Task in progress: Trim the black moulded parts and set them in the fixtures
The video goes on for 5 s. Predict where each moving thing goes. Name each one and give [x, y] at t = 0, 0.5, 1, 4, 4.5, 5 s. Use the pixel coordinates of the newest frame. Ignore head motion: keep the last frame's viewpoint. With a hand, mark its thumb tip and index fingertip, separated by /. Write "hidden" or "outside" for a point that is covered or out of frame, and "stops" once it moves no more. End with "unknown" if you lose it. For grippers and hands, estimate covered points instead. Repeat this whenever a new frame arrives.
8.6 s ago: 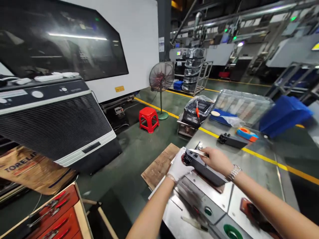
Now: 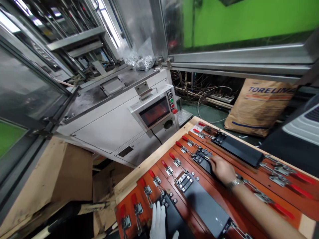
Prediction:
metal trimming knife: [207, 158] [209, 161] [206, 167] outside outside outside
right hand: [210, 156]/[213, 158] [207, 162]/[207, 162] [209, 163]/[210, 164] outside unknown

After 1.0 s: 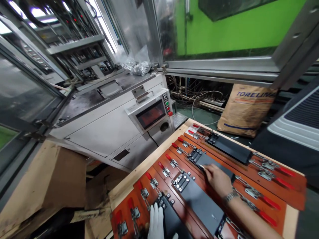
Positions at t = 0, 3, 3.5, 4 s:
metal trimming knife: [202, 167] [219, 238] outside outside
right hand: [204, 163]/[205, 164] outside unknown

